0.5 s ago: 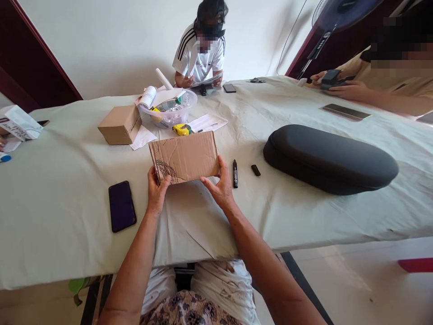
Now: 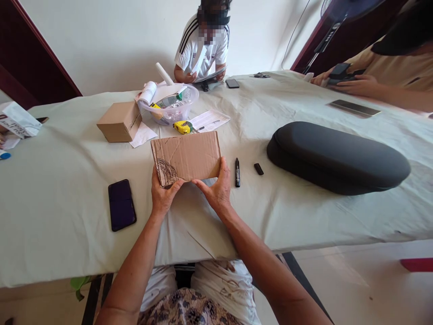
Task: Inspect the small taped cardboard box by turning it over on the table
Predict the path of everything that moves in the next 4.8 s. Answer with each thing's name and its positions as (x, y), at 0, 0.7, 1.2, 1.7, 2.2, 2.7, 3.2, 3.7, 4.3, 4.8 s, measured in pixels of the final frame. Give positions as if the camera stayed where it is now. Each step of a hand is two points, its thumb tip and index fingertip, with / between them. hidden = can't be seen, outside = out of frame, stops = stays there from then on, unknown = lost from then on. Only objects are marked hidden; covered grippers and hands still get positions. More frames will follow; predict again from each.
taped cardboard box with black print: (187, 158) (179, 166) (184, 176) (187, 171) (182, 171) (184, 172) (183, 170) (182, 170) (175, 166) (181, 167)
left hand: (182, 179)/(161, 162) (157, 171)/(149, 171) (156, 171)/(149, 161) (165, 172)/(166, 159) (183, 192)/(164, 167) (183, 195)/(163, 173) (182, 191)/(163, 174) (176, 189)/(161, 174) (166, 188)/(157, 176) (179, 192)/(163, 174)
right hand: (192, 179)/(221, 156) (210, 174)/(208, 167) (218, 169)/(209, 165) (214, 176)/(209, 167) (210, 175)/(203, 168) (202, 188)/(209, 170) (196, 188)/(206, 173) (199, 188)/(203, 175) (200, 186)/(201, 176) (209, 183)/(206, 174)

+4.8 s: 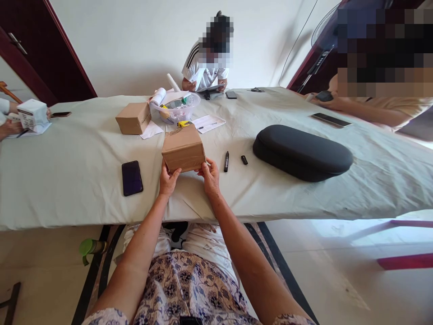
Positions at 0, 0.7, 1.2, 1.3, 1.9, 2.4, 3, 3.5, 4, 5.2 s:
left hand: (180, 167)/(168, 156) (183, 170)/(167, 158) (174, 166)/(168, 157) (173, 166)/(168, 157) (176, 169)/(170, 160) (168, 167)/(165, 162) (169, 169)/(172, 166) (174, 170)/(171, 162) (170, 170)/(166, 163) (169, 170)/(162, 161)
right hand: (203, 163)/(202, 158) (199, 165)/(200, 158) (204, 163)/(202, 160) (203, 164)/(201, 160) (205, 167)/(205, 162) (175, 160)/(175, 159) (170, 152)/(174, 153) (211, 137)/(216, 132) (215, 156)/(212, 156) (210, 173)/(208, 171)

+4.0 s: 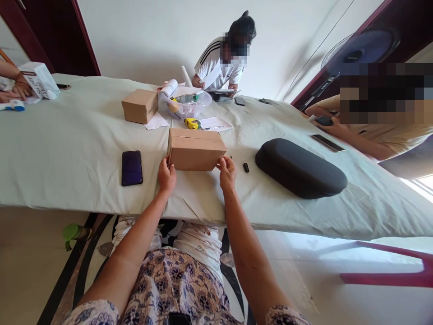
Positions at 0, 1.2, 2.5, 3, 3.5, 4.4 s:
left hand: (172, 165)/(169, 157) (171, 165)/(165, 155) (167, 161)/(161, 156) (180, 164)/(169, 154) (184, 170)/(174, 151) (178, 162)/(175, 152)
right hand: (221, 158)/(217, 157) (212, 175)/(210, 172) (213, 169)/(212, 168) (216, 174)/(215, 173) (182, 179)/(180, 180) (197, 168)/(200, 168)

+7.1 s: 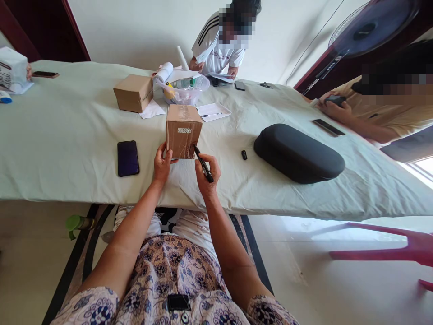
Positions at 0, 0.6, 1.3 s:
black marker pen: (204, 164) (210, 165) (225, 155)
right hand: (199, 161)/(199, 158) (205, 159)/(204, 165) (226, 159)/(221, 149)

